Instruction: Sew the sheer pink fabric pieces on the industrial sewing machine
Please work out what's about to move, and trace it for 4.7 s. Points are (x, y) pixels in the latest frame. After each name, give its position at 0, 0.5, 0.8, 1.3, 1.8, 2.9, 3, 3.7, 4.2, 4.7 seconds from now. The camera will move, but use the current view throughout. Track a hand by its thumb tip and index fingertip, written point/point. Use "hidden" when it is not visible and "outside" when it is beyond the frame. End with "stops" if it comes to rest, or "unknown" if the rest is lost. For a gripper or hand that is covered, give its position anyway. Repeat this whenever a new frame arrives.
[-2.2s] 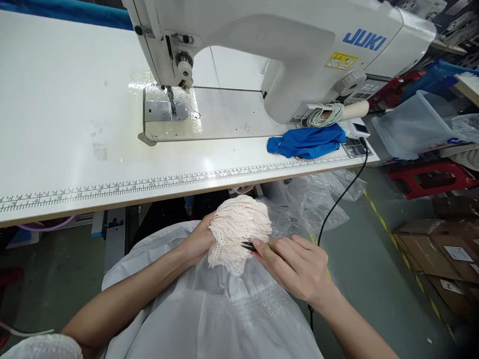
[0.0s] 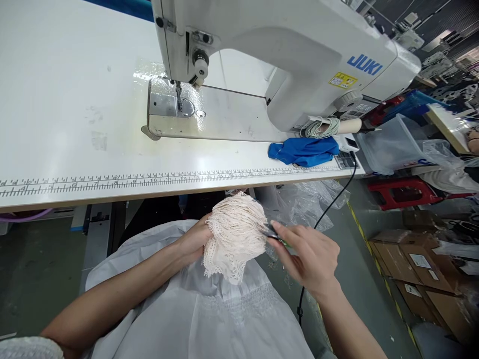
bundle of pale pink lace pieces: hidden (231, 233) (230, 234) (229, 237) (229, 231) (230, 234) (230, 234) (233, 242) stops
green thread snips: (275, 235) (259, 213) (251, 224) (251, 212) (253, 236) (263, 223) (264, 222) (263, 223) (262, 224) (268, 227)
right hand: (271, 235)/(273, 227) (256, 213)/(258, 206) (253, 223)/(254, 221) (251, 215)/(252, 209) (253, 236)/(254, 232) (263, 226)/(263, 219) (264, 225)/(263, 218) (260, 226)/(258, 219) (258, 224)/(256, 217) (265, 228)/(264, 222)

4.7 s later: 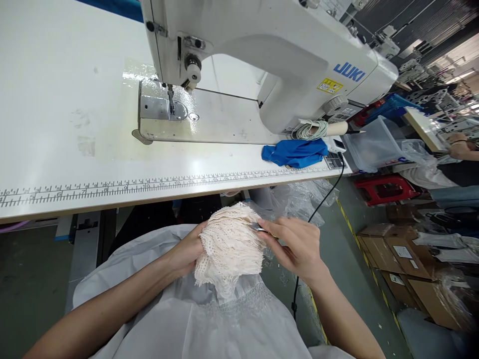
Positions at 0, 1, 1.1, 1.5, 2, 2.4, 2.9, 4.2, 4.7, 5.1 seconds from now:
green thread snips: (263, 229) (262, 235) (260, 234) (254, 233) (259, 234) (257, 230) (255, 228) (262, 229) (258, 232) (258, 235)

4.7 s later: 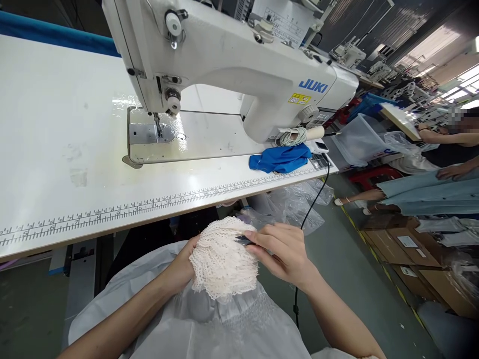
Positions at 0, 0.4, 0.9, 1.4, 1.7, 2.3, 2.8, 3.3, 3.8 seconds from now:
bundle of pale pink lace pieces: (224, 257) (226, 260) (227, 261) (224, 259) (224, 253) (210, 242) (203, 239) stops
green thread snips: (249, 241) (249, 245) (271, 241) (278, 239) (280, 238) (262, 182) (263, 233) (252, 235) (264, 219)
left hand: (224, 247)/(228, 234) (226, 249)/(231, 237) (226, 251)/(230, 239) (225, 263)/(225, 251) (218, 256)/(226, 250) (191, 247)/(201, 240) (192, 252)/(201, 239) (188, 253)/(196, 240) (190, 251)/(197, 247)
right hand: (249, 246)/(247, 237) (249, 247)/(244, 237) (264, 240)/(258, 233) (266, 241)/(263, 231) (265, 238)/(263, 227) (246, 184)/(246, 176) (242, 239)/(234, 230) (230, 241)/(223, 231) (242, 221)/(235, 214)

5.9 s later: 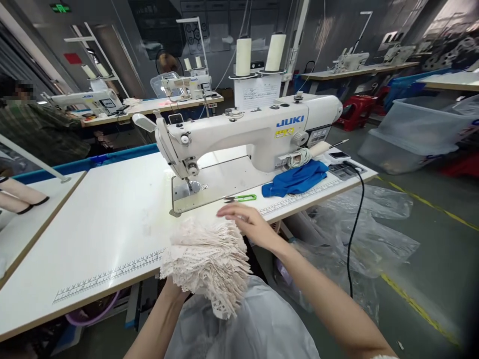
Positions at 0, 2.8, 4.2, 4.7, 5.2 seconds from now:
bundle of pale pink lace pieces: (207, 261) (243, 288) (242, 274) (221, 274) (202, 274)
white elastic band: hidden hidden hidden (290, 159) (235, 243)
left hand: (211, 261)/(215, 249) (250, 285)/(255, 277) unknown
right hand: (226, 215)/(217, 217) (259, 306)/(249, 275) (237, 298)/(235, 266) (290, 158)/(295, 161) (232, 226)/(238, 228)

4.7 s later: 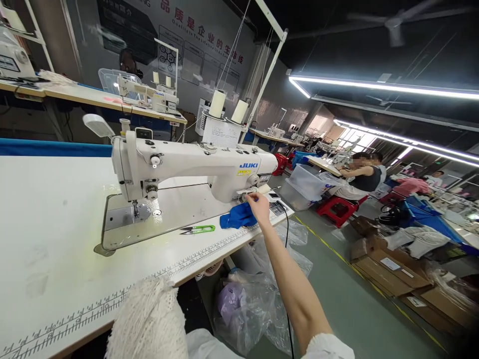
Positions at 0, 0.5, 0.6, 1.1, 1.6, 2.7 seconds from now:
bundle of pale pink lace pieces: (173, 334) (143, 342) (148, 354) (167, 323) (182, 308) outside
white elastic band: (246, 194) (196, 286) (184, 288) (203, 305) outside outside
right hand: (247, 194)/(250, 197) (195, 265)/(200, 266) (189, 290)/(194, 290) (211, 283)/(194, 271) outside outside

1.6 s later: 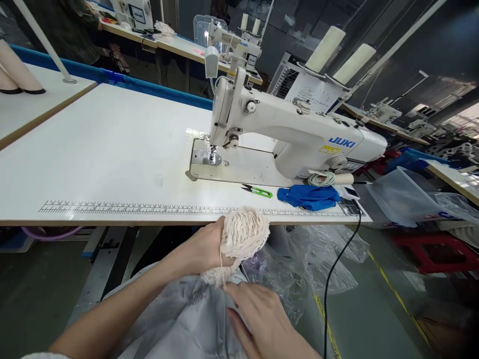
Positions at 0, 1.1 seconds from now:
bundle of pale pink lace pieces: (239, 239) (232, 285)
white elastic band: (222, 267) (238, 280)
left hand: (240, 260)/(246, 228) (218, 285)/(220, 276)
right hand: (235, 307)/(222, 290) (258, 284)/(239, 286)

